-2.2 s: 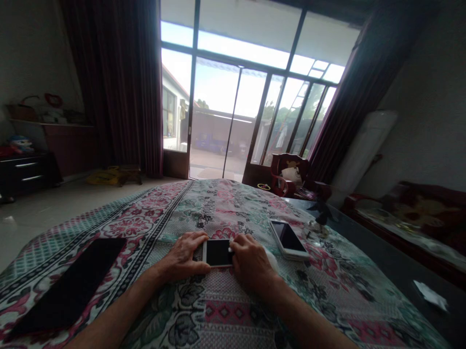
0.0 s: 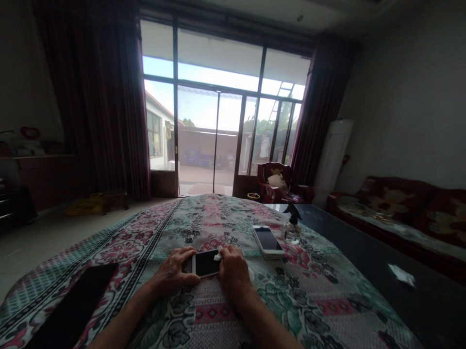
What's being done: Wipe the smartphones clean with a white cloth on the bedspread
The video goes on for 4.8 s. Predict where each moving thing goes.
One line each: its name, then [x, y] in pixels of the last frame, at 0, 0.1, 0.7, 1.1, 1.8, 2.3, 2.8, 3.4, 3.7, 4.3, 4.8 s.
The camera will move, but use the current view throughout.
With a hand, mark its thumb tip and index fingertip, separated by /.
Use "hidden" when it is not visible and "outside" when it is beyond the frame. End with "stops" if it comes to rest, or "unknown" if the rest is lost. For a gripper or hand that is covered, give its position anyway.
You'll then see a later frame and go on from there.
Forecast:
white cloth: [218, 257] [206, 260] [225, 245] [238, 262] [248, 265] [256, 262] [264, 266] [270, 270] [270, 271] [238, 272] [263, 274]
right hand: [225, 260]/[217, 255] [212, 268]/[206, 261] [230, 251]/[225, 248] [207, 262]/[203, 253] [220, 255]/[220, 256] [228, 253]/[223, 255] [238, 252]/[231, 248] [243, 269]/[236, 265] [242, 266]/[235, 266] [199, 277]/[200, 275] [231, 262]/[227, 262]

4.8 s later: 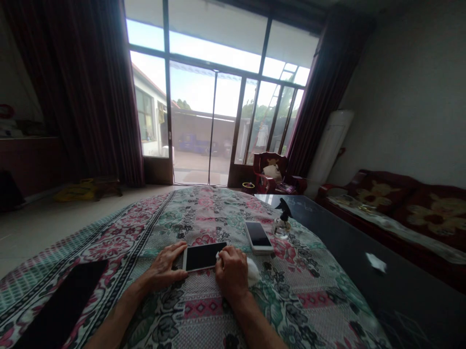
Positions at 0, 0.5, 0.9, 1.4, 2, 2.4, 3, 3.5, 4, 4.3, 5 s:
white cloth: [251, 270] [232, 269] [245, 269] [233, 273] [235, 272] [241, 267] [199, 256] [226, 243] [227, 268] [223, 243] [222, 242]
right hand: [221, 259]/[218, 258] [197, 265]/[196, 263] [216, 260]/[214, 256] [201, 266]/[201, 263] [204, 268]/[205, 256] [213, 256]/[210, 253] [205, 259]/[198, 254] [229, 249]/[223, 245] [199, 266]/[195, 251] [226, 252]/[222, 240] [226, 252]/[221, 241]

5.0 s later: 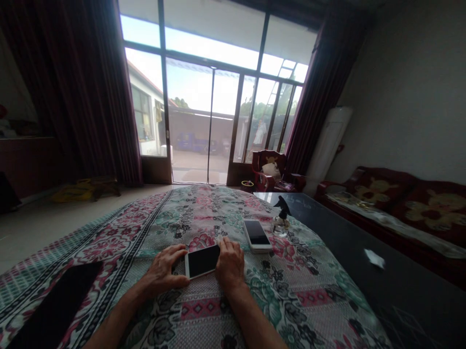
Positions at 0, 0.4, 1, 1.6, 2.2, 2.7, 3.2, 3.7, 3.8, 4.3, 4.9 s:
white cloth: [220, 241] [222, 273] [221, 269] [222, 266] [191, 259] [193, 263] [195, 264] [222, 255] [228, 252] [192, 264] [231, 250]
left hand: [185, 279]/[187, 252] [184, 278]/[188, 253] [183, 275]/[186, 253] [178, 262]/[187, 251] stops
right hand: [224, 251]/[219, 240] [190, 274]/[187, 256] [190, 273]/[183, 265] [192, 262]/[185, 256] [194, 272]/[186, 265] [194, 279]/[187, 271] [196, 277]/[190, 270] [229, 263]/[221, 251] [235, 262]/[226, 249] [192, 276]/[189, 267] [239, 259]/[230, 246]

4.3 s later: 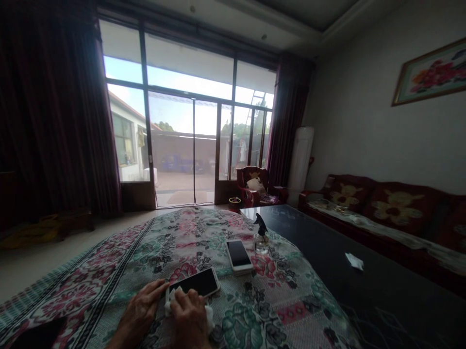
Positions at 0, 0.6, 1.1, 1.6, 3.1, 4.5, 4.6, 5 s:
white cloth: [173, 300] [213, 276] [176, 298] [212, 278] [183, 281] [201, 273] [201, 273] [169, 291]
left hand: [156, 298]/[169, 285] [156, 297]/[170, 285] [157, 296]/[169, 284] [156, 296]/[170, 284] [158, 296]/[170, 284] [168, 316]/[169, 282] [168, 316]/[169, 283] [168, 312]/[170, 285]
right hand: [172, 315]/[169, 304] [220, 285]/[212, 272] [172, 314]/[170, 305] [220, 285]/[211, 273] [190, 292]/[181, 281] [209, 280]/[202, 270] [209, 279]/[202, 270] [170, 307]/[163, 299]

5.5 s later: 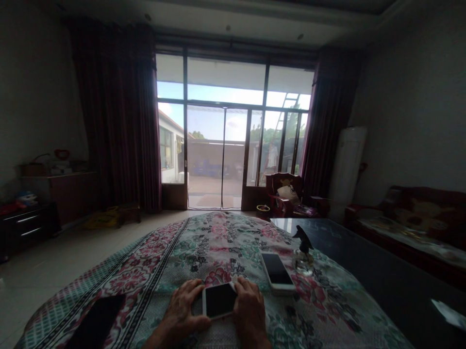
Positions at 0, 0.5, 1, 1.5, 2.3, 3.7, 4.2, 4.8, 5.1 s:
white cloth: [233, 284] [212, 294] [221, 288] [220, 290] [211, 297] [215, 303] [238, 291] [212, 298] [235, 287]
right hand: [242, 293]/[234, 283] [219, 304]/[208, 297] [230, 297]/[220, 287] [229, 300]/[218, 288] [215, 309]/[207, 295] [219, 320]/[210, 307] [247, 309]/[235, 292] [214, 313]/[207, 305] [244, 303]/[234, 285]

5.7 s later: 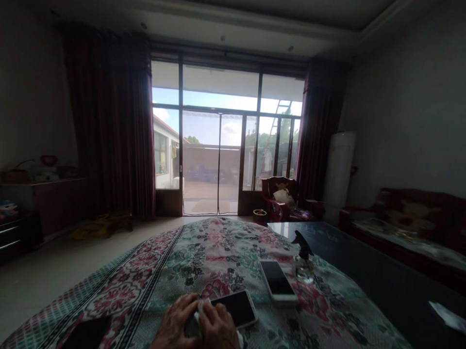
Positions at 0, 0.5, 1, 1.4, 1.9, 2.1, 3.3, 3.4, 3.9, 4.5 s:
white cloth: [199, 314] [233, 294] [198, 314] [218, 297] [229, 295] [232, 294] [239, 315] [239, 314] [231, 301] [240, 325]
white smartphone with black screen: [228, 312] [222, 317] [227, 315] [225, 314] [220, 316] stops
right hand: [202, 324]/[197, 309] [241, 307]/[231, 292] [204, 327]/[196, 312] [227, 316]/[219, 297] [238, 309]/[229, 303] [241, 306]/[232, 303] [249, 332]/[235, 316] [248, 333]/[234, 316] [239, 312]/[230, 305] [249, 343]/[237, 333]

